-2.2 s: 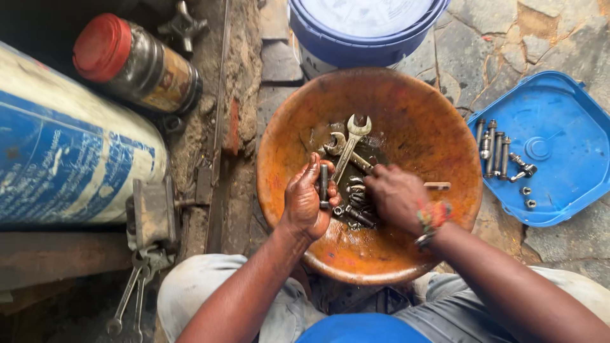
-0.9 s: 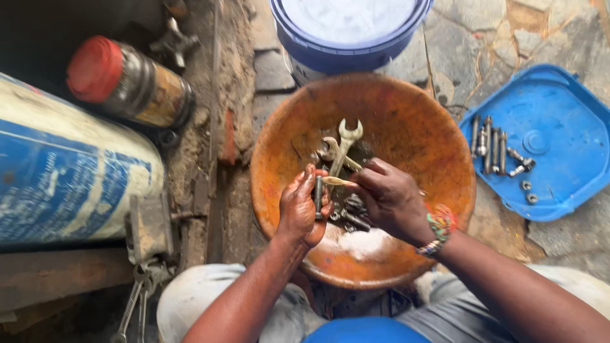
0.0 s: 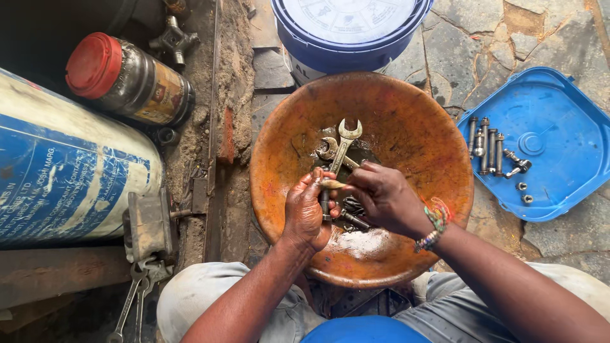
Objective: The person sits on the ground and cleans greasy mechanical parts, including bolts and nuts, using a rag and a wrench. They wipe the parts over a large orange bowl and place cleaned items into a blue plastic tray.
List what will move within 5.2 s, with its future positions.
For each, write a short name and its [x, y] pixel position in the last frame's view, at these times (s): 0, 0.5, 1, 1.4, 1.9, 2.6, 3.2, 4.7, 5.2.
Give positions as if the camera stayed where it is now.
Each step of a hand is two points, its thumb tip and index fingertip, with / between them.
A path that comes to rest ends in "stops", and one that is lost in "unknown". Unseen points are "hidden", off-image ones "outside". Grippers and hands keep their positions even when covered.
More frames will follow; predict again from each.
dark steel hex bolt: [325, 202] [319, 193] [321, 192] [324, 187] [319, 182] [315, 189] [310, 188] [316, 183] [319, 187]
old toothbrush: [337, 185] [350, 169] [360, 184] [342, 175] [347, 178] [420, 187] [343, 177] [347, 175] [338, 183]
left hand: [314, 170]/[327, 176] [308, 165]/[313, 171] [319, 168]/[317, 170] [316, 170]/[326, 171] [310, 170]/[319, 166] [313, 166]/[318, 166] [305, 172]/[316, 168] [306, 162]/[317, 167] [310, 166]/[321, 168]
right hand: [348, 188]/[351, 183] [353, 174]/[360, 172] [373, 188]/[370, 182] [355, 181]/[359, 179] [355, 185]/[358, 182] [363, 192]/[357, 188] [351, 182]/[357, 179] [353, 181]/[360, 179] [351, 194]/[354, 189]

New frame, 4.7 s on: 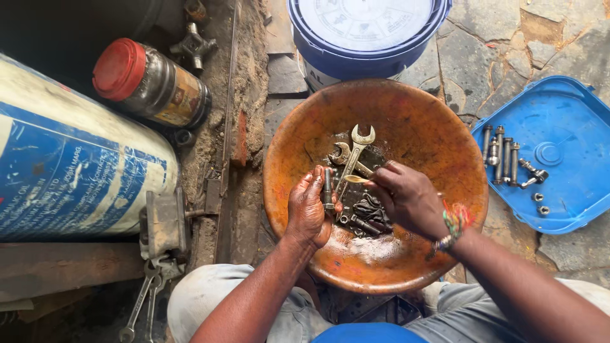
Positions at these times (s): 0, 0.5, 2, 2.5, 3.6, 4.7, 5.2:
dark steel hex bolt: [328, 188] [331, 191] [333, 194] [332, 196] [336, 201] [333, 193] [331, 194]
left hand: [319, 166]/[329, 172] [322, 171]/[334, 173] [328, 177]/[334, 178] [326, 174]/[328, 175] stops
right hand: [365, 186]/[373, 184] [364, 200]/[367, 194] [366, 195]/[367, 190] [372, 178]/[381, 179] [365, 192]/[364, 184] stops

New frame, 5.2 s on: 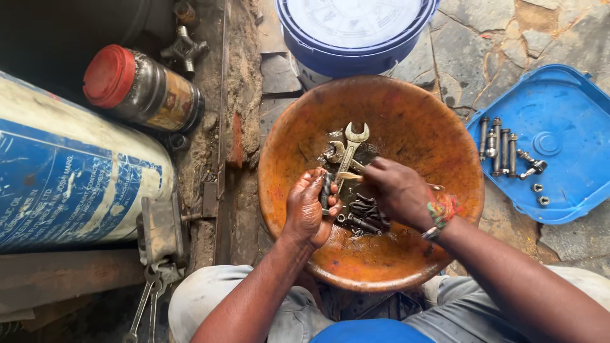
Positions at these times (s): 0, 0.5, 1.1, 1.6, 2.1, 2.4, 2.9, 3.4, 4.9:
old toothbrush: [354, 176] [358, 196] [345, 181] [360, 180] [343, 178] [351, 176] [361, 183] stops
right hand: [360, 185]/[371, 181] [374, 199]/[365, 182] [358, 187]/[362, 181] [370, 187]/[371, 181] [358, 185]/[365, 183] [358, 180]/[369, 179] [372, 193]/[369, 183] [367, 192]/[374, 195] [372, 192]/[368, 189]

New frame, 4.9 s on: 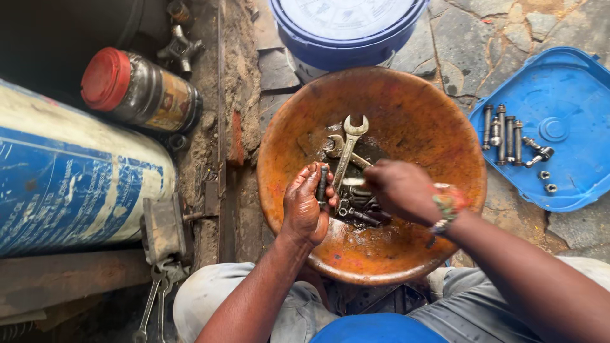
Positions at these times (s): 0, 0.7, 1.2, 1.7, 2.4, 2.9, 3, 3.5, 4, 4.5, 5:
dark steel hex bolt: [322, 187] [321, 189] [326, 188] [319, 185] [321, 186] [325, 184] [320, 185] [354, 187] [358, 190] [408, 149] [436, 146]
old toothbrush: [358, 182] [354, 171] [339, 189] [359, 193] [350, 179] [346, 179] [365, 166] [458, 179] [435, 174] stops
left hand: [316, 168]/[323, 169] [317, 166]/[320, 167] [319, 169]/[325, 172] [316, 163]/[322, 166] [310, 162]/[327, 167] [312, 157]/[330, 164] [309, 160]/[327, 166] [352, 195]/[351, 168] [353, 196]/[352, 182] [355, 187]/[351, 170] [385, 224]/[382, 213]
right hand: [371, 186]/[367, 184] [356, 178]/[366, 176] [357, 198]/[361, 189] [373, 192]/[366, 184] [358, 185]/[368, 183] [363, 187]/[352, 175] [368, 177]/[379, 170] [377, 191]/[368, 166] [371, 194]/[373, 198] [420, 162]/[414, 158] [444, 162]/[439, 155]

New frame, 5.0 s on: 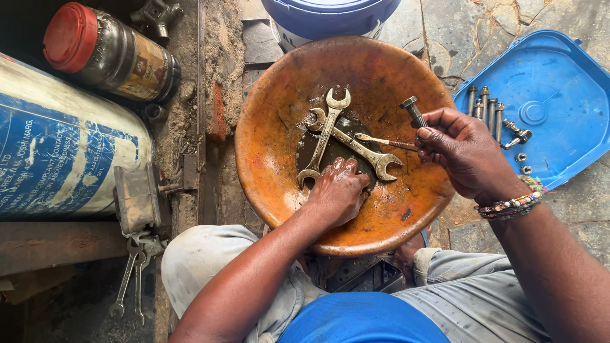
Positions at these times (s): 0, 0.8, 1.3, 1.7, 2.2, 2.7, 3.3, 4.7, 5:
dark steel hex bolt: [417, 116] [388, 158] [391, 153] [373, 149] [358, 141] [357, 143] [367, 139] [372, 131] [372, 134]
small dark brown strip of sandpaper: hidden [367, 170] [372, 168] [356, 163] [344, 154] [345, 156] [340, 150] [346, 146] [346, 149]
left hand: [364, 197]/[362, 188] [364, 163]/[366, 161] [360, 172]/[361, 170] [355, 166]/[354, 166] [336, 152]/[338, 153] [341, 158]/[337, 155] [331, 150]/[319, 143] [339, 152]/[344, 152] [338, 158]/[344, 148]
right hand: [423, 132]/[419, 126] [370, 176]/[372, 171] [378, 165]/[370, 166] [363, 159]/[356, 160] [356, 149]/[348, 146] [355, 162]/[343, 147] [355, 155]/[357, 146] [361, 147]/[364, 143] [361, 148]/[363, 146]

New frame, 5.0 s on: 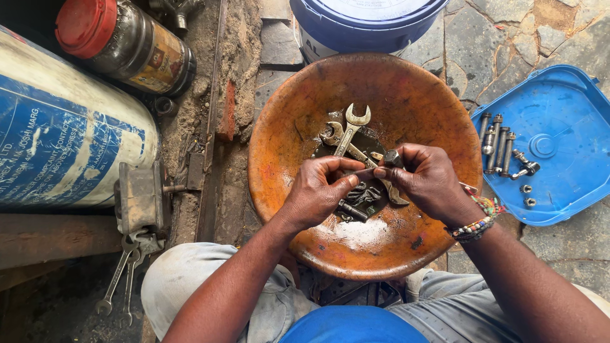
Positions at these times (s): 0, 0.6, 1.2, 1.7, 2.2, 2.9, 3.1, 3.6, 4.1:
dark steel hex bolt: [394, 160] [362, 164] [365, 169] [358, 167] [353, 166] [360, 173] [366, 163] [356, 160] [351, 156]
small dark brown strip of sandpaper: [365, 172] [356, 173] [360, 176] [351, 172] [340, 160] [354, 175] [357, 161] hidden hidden
left hand: [356, 181]/[363, 171] [353, 173]/[358, 178] [353, 174]/[364, 167] [354, 163]/[367, 153] [350, 160]/[327, 155] [362, 165]/[372, 167] [361, 168]/[372, 170] [343, 151]/[362, 154] [342, 137]/[359, 141]
right hand: [381, 173]/[383, 171] [369, 170]/[369, 164] [375, 175]/[366, 182] [357, 177]/[354, 190] [354, 178]/[347, 182] [362, 181]/[357, 192] [362, 183]/[361, 198] [368, 170]/[365, 192] [359, 159]/[351, 173]

